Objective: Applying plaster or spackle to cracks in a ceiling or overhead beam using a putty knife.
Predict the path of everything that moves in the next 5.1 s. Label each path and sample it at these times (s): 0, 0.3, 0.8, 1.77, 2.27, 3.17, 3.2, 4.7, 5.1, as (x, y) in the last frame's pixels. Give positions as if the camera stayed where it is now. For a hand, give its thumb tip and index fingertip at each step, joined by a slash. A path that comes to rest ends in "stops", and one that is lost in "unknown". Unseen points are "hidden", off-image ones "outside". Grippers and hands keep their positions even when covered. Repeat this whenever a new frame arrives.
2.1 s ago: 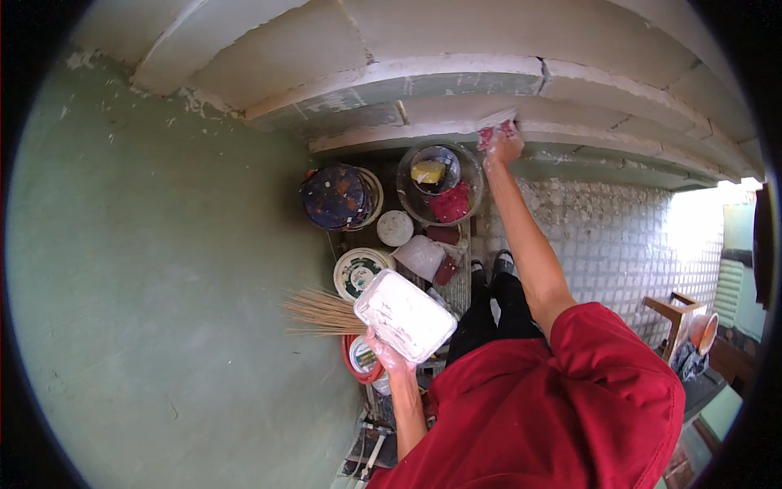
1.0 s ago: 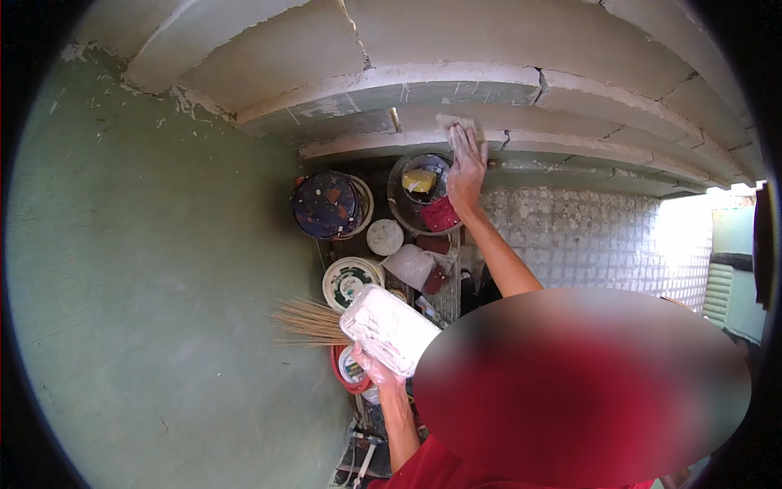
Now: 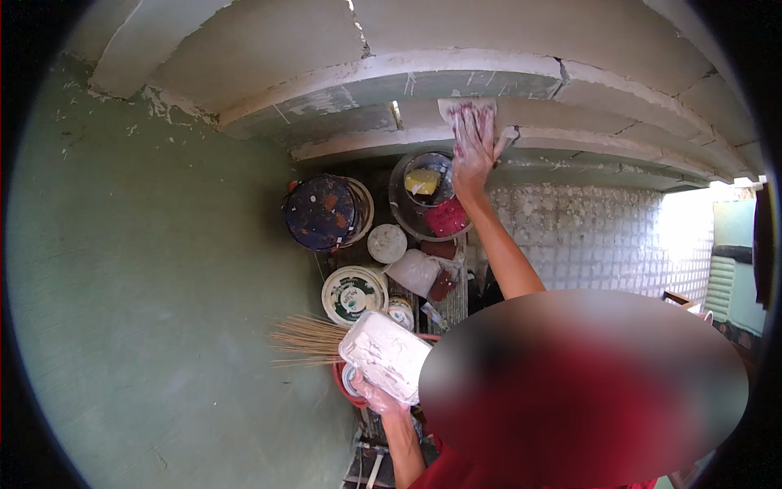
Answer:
red putty scraper: (468, 117) (463, 132) (446, 120) (513, 132) (472, 129) (513, 151) (517, 144) (420, 138) (459, 146)
left hand: (355, 368)/(366, 339) (354, 370)/(366, 342) (357, 371)/(366, 344) (350, 371)/(362, 340) (345, 372)/(357, 342) (344, 382)/(354, 349) (345, 383)/(355, 350) unknown
right hand: (458, 144)/(455, 117) (459, 159)/(452, 128) (436, 145)/(430, 115) (504, 146)/(510, 129) (462, 151)/(464, 132) (506, 162)/(506, 148) (508, 156)/(509, 141) (425, 142)/(420, 124) (464, 145)/(467, 135)

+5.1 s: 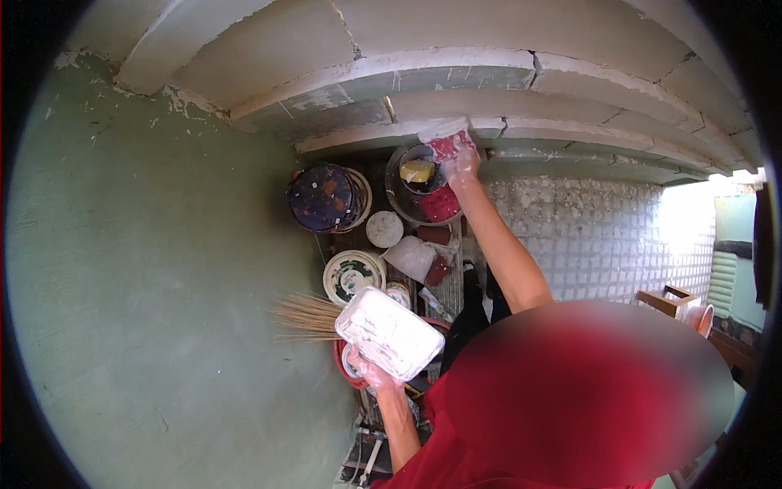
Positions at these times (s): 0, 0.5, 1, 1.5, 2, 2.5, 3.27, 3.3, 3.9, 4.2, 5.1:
white rectangular plaster tub: (390, 333) (384, 338) (384, 338) (387, 338) (382, 338) (378, 338) (372, 347) (372, 347) (373, 352) (380, 351) (383, 348)
red putty scraper: (447, 139) (413, 118) (415, 117) (447, 117) (471, 113) (445, 115) (430, 116) (424, 116) (424, 125) (378, 129) (458, 124)
right hand: (452, 138)/(455, 129) (419, 116)/(421, 112) (418, 113)/(423, 107) (431, 122)/(430, 113) (455, 124)/(461, 109) (433, 134)/(438, 108) (415, 132)/(429, 104) (410, 127)/(425, 101) (414, 137)/(424, 113) (386, 138)/(384, 115) (450, 130)/(458, 113)

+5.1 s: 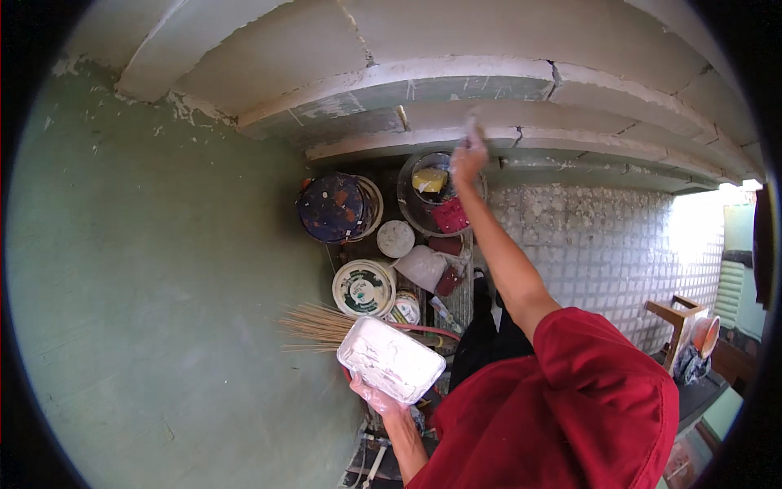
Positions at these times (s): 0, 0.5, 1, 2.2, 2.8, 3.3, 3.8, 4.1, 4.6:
white rectangular plaster tub: (391, 361) (399, 357) (398, 357) (405, 318) (400, 309) (414, 300) (438, 297) (445, 296) (426, 313)
red putty scraper: (473, 132) (508, 131) (453, 131) (575, 160) (587, 135) (587, 127) (585, 129) (576, 124) (518, 140)
left hand: (352, 373)/(363, 344) (358, 371)/(369, 341) (358, 370)/(370, 341) (360, 336)/(376, 300) (357, 322)/(374, 283) (371, 315)/(388, 274) (393, 314)/(407, 274) (399, 312)/(413, 276) (382, 334)/(396, 297)
right hand: (465, 139)/(473, 121) (492, 133)/(502, 118) (448, 147)/(450, 130) (587, 171)/(579, 145) (590, 139)/(587, 131) (578, 141)/(577, 134) (582, 142)/(581, 135) (573, 139)/(570, 132) (516, 147)/(515, 142)

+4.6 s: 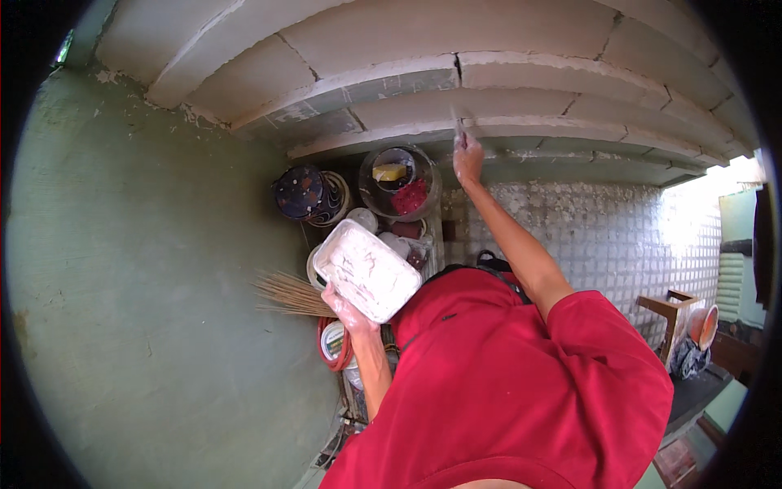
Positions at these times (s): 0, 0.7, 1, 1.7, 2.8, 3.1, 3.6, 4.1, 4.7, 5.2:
white rectangular plaster tub: (367, 270) (348, 299) (382, 256) (450, 226) (481, 261) (478, 258) (486, 245) (502, 232) (527, 218) (512, 232)
red putty scraper: (459, 128) (381, 140) (468, 167) (463, 218) (480, 256) (500, 256) (501, 254) (518, 241) (544, 233) (560, 234)
left hand: (325, 283)/(342, 257) (313, 310)/(326, 285) (339, 264)/(359, 238) (406, 221)/(428, 200) (445, 241)/(461, 236) (442, 239)/(461, 233) (449, 224)/(467, 221) (467, 205)/(486, 209) (498, 197)/(509, 199) (477, 219)/(498, 212)
right hand: (457, 135)/(458, 131) (394, 146)/(390, 128) (474, 166)/(468, 163) (469, 214)/(473, 206) (484, 259)/(480, 251) (509, 258)/(505, 248) (511, 254)/(509, 246) (525, 240)/(519, 239) (553, 234)/(548, 233) (570, 231)/(556, 223)

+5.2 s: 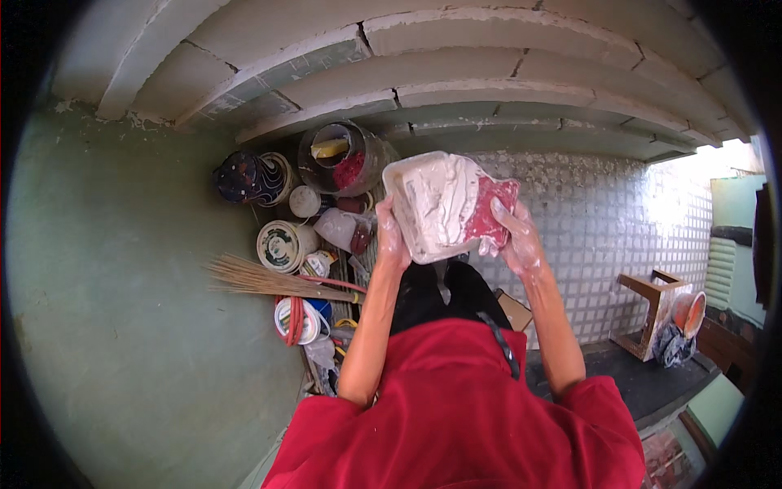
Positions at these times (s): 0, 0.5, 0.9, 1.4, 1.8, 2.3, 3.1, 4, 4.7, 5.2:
white rectangular plaster tub: (433, 207) (393, 229) (409, 253) (411, 264) (409, 263) (406, 269) (406, 272) (398, 279) stops
red putty scraper: (481, 208) (449, 148) (444, 140) (426, 125) (428, 121) (429, 113) (417, 120) (430, 113) (464, 111) (455, 116)
left hand: (387, 195)/(419, 186) (358, 229)/(374, 220) (375, 251)/(390, 244) (377, 261)/(391, 256) (376, 262)/(391, 256) (375, 267)/(390, 260) (375, 270)/(388, 264) (367, 277)/(380, 269) stops
right hand: (491, 204)/(478, 196) (464, 159)/(457, 147) (447, 152)/(448, 140) (425, 135)/(428, 124) (424, 128)/(428, 119) (424, 118)/(432, 109) (411, 122)/(417, 116) (424, 119)/(430, 111) (455, 120)/(461, 111) (446, 131)/(451, 114)

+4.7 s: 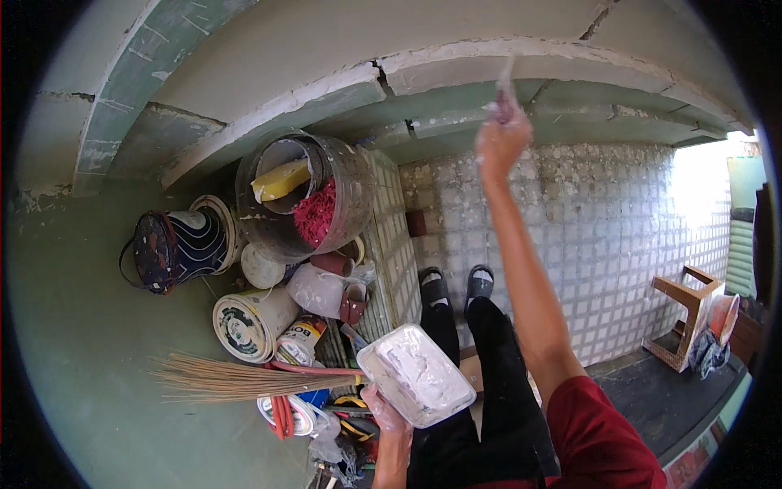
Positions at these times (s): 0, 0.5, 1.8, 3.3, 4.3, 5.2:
white rectangular plaster tub: (417, 375) (416, 378) (420, 379) (427, 379) (442, 372) (443, 379)
red putty scraper: (506, 93) (491, 103) (487, 98) (533, 85) (533, 103) (466, 105)
left hand: (369, 383)/(386, 357) (370, 385)/(387, 360) (372, 386)/(388, 361) (383, 385)/(399, 356) (398, 377)/(409, 349) (395, 386)/(406, 354)
right hand: (493, 109)/(499, 94) (477, 130)/(483, 98) (480, 135)/(485, 101) (525, 110)/(529, 86) (537, 124)/(539, 97) (478, 129)/(476, 98)

